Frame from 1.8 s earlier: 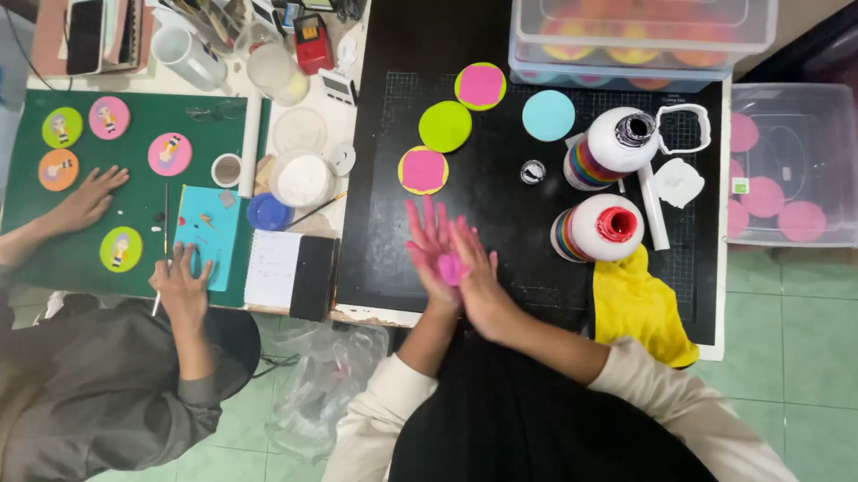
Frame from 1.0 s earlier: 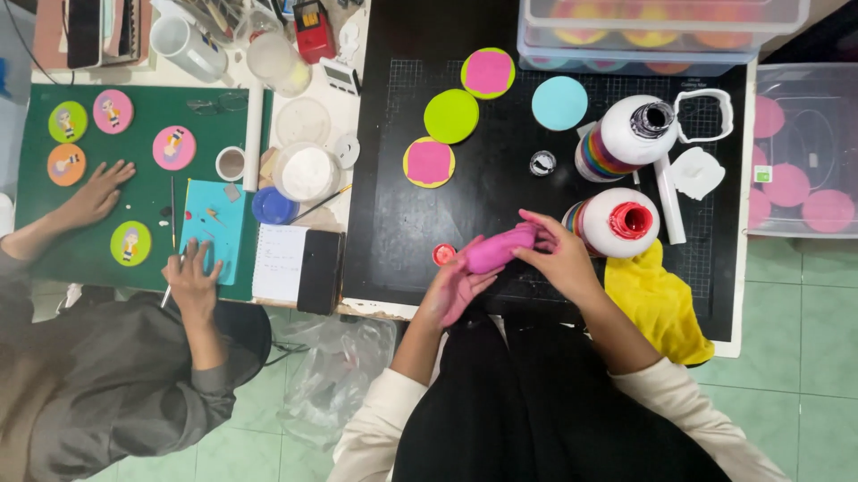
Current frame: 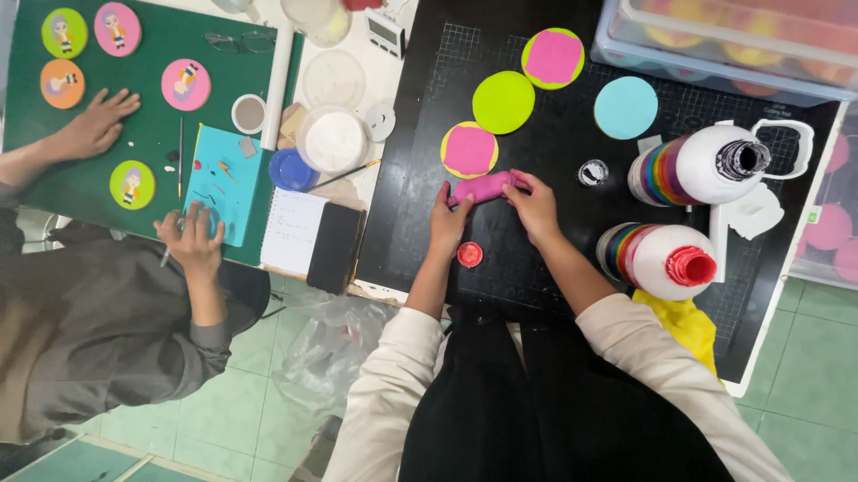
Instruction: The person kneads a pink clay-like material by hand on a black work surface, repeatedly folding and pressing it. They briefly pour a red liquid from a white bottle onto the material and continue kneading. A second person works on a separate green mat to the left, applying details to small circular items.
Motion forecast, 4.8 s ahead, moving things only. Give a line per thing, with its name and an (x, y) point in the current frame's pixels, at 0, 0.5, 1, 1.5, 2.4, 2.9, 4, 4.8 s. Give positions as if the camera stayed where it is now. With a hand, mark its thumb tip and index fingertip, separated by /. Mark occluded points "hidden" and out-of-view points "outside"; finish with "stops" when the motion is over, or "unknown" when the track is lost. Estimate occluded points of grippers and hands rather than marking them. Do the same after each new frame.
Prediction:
pink clay lump: (484, 187) (536, 241) (518, 256) hidden hidden hidden hidden (529, 268)
left hand: (472, 194)/(448, 182) (530, 268)/(509, 250) (397, 264)/(444, 247) (362, 332)/(398, 305) (356, 326)/(385, 304) (373, 313)/(403, 290) (540, 241)/(576, 226) (557, 297)/(529, 245)
right hand: (500, 184)/(511, 168) (557, 235)/(562, 208) (495, 196)/(497, 191) (332, 166)/(340, 148) (338, 126)/(324, 129) (351, 92)/(338, 106) (543, 236)/(548, 201) (538, 251)/(531, 248)

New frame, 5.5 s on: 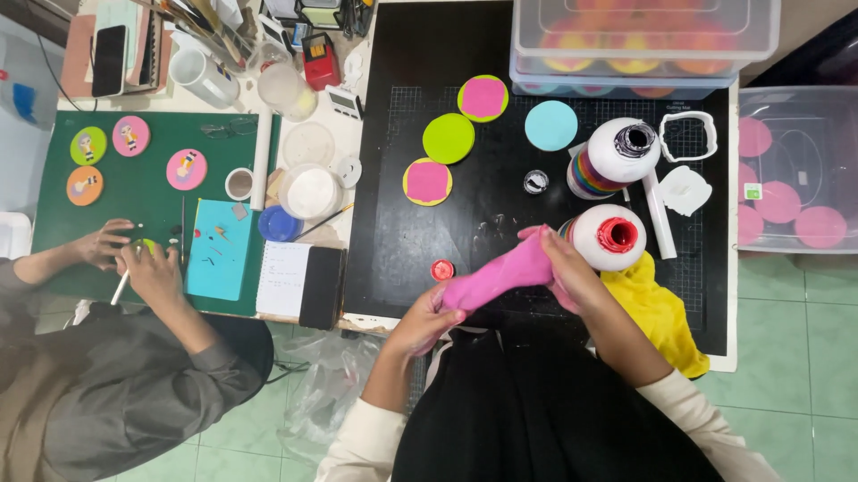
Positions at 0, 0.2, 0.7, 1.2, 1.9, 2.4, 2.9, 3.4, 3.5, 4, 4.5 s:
pink clay lump: (501, 274) (499, 255) (487, 274) (492, 266) (505, 267) (494, 266) (477, 260) (506, 272) (506, 270) (498, 262) (478, 262)
left hand: (465, 311)/(466, 282) (480, 270)/(494, 242) (460, 287)/(482, 248) (453, 252)/(490, 240) (507, 272)/(494, 243) (485, 259)/(484, 278) (486, 266)/(475, 239) (493, 281)/(496, 287) (499, 298)/(496, 266) (491, 260)/(499, 256) (472, 261)/(489, 247)
right hand: (548, 230)/(524, 234) (495, 259)/(510, 214) (472, 295)/(493, 229) (490, 270)/(494, 233) (510, 261)/(499, 258) (491, 258)/(501, 239) (490, 310)/(470, 249) (529, 239)/(513, 231) (546, 225)/(522, 216) (485, 284)/(507, 233) (483, 310)/(468, 255)

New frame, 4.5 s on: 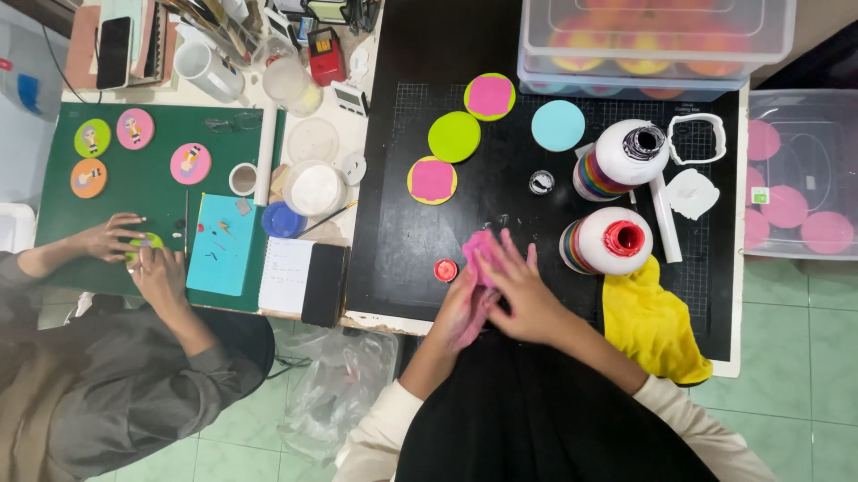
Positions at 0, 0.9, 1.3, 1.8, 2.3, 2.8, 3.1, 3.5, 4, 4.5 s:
pink clay lump: (481, 261) (490, 273) (495, 293) (496, 291) (494, 283) (493, 267) (518, 239) (535, 235) (527, 255) (538, 272)
white bottle with red-stained neck: (606, 241) (606, 241) (606, 241) (606, 241) (606, 241) (606, 241) (604, 241) (607, 241) (600, 253) (625, 244)
left hand: (475, 260)/(492, 246) (486, 282)/(492, 259) (481, 283)/(474, 268) (472, 248)/(513, 253) (478, 255)/(497, 244) (447, 240)/(500, 230) (475, 208)/(531, 203) (497, 202)/(546, 201) (496, 220)/(539, 225) (499, 240)/(551, 239)
right hand: (485, 309)/(472, 253) (490, 280)/(490, 244) (494, 300)/(499, 271) (492, 294)/(487, 252) (493, 311)/(490, 294) (591, 311)/(649, 287) (563, 272)/(611, 236) (564, 268)/(614, 230) (574, 273)/(640, 235) (608, 248)/(669, 232)

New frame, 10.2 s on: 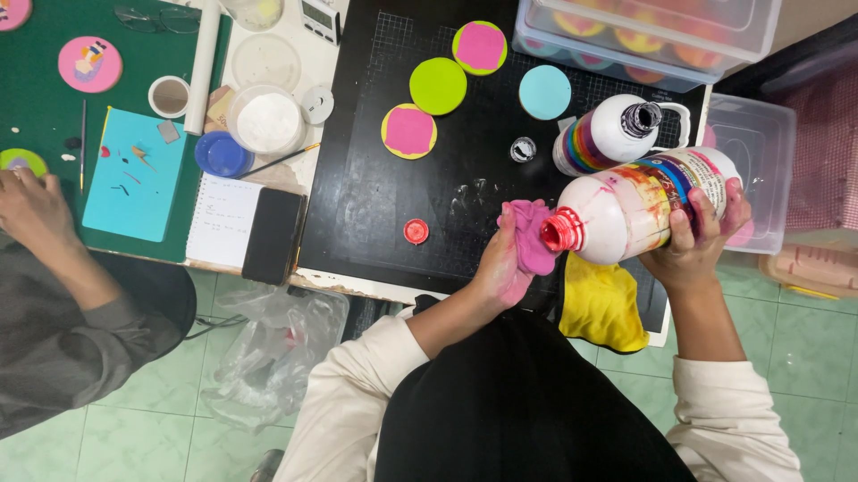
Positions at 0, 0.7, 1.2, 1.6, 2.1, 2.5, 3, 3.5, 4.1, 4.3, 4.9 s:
pink clay lump: (532, 237) (534, 237) (533, 237) (529, 238) (529, 239) (524, 241) (474, 232) (481, 228) (481, 232) (491, 240) (484, 254)
white bottle with red-stained neck: (639, 205) (642, 208) (641, 208) (630, 211) (624, 213) (619, 213) (590, 219) (584, 208) stops
left hand: (506, 207)/(542, 201) (505, 208)/(544, 201) (503, 209)/(542, 201) (495, 210)/(535, 201) (490, 211)/(532, 198) (482, 211)/(530, 200) (435, 208)/(480, 192) (445, 216)/(474, 190) (461, 237)/(467, 210) (473, 260)/(471, 222) (461, 263)/(462, 238)
right hand: (631, 218)/(674, 212) (623, 222)/(681, 213) (622, 226)/(680, 212) (619, 226)/(671, 213) (597, 221)/(669, 212) (593, 216)/(664, 210) (540, 238)/(614, 222) (545, 238)/(601, 208) (508, 249)/(502, 228) (517, 240)/(510, 221) (515, 247)/(505, 227)

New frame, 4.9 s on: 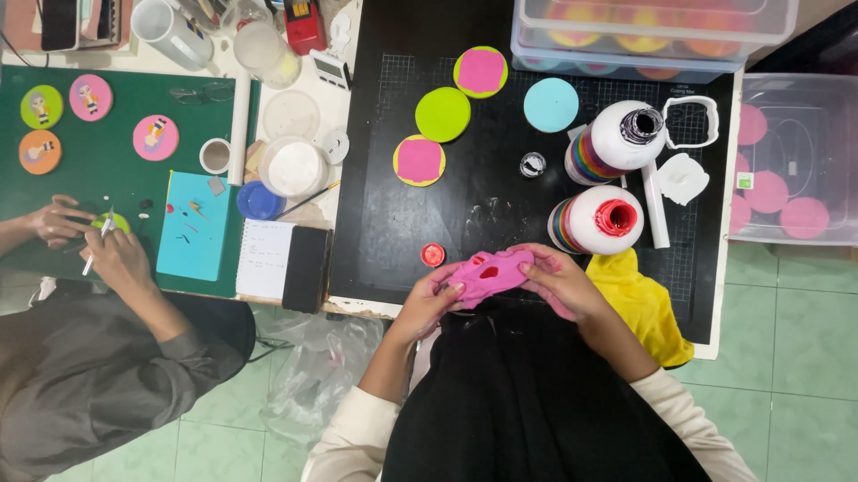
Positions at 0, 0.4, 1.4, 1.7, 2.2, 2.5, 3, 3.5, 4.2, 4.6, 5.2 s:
pink clay lump: (489, 274) (497, 255) (482, 253) (484, 251) (497, 249) (490, 259) (486, 277) (477, 256) (471, 240) (482, 266) (462, 244)
left hand: (466, 284)/(468, 260) (485, 277)/(480, 249) (478, 252)/(476, 235) (478, 256)/(477, 236) (488, 268)/(485, 237) (503, 271)/(485, 244) (481, 300)/(478, 278) (464, 251)/(471, 234) (439, 271)/(448, 239) (485, 259)/(489, 261) (461, 281)/(446, 245)
right hand: (518, 266)/(508, 246) (506, 260)/(505, 235) (497, 274)/(489, 251) (493, 276)/(489, 250) (504, 252)/(503, 223) (503, 262)/(494, 238) (512, 217)/(502, 254) (490, 269)/(485, 247) (551, 218)/(524, 190) (468, 295)/(466, 249) (537, 226)/(513, 195)

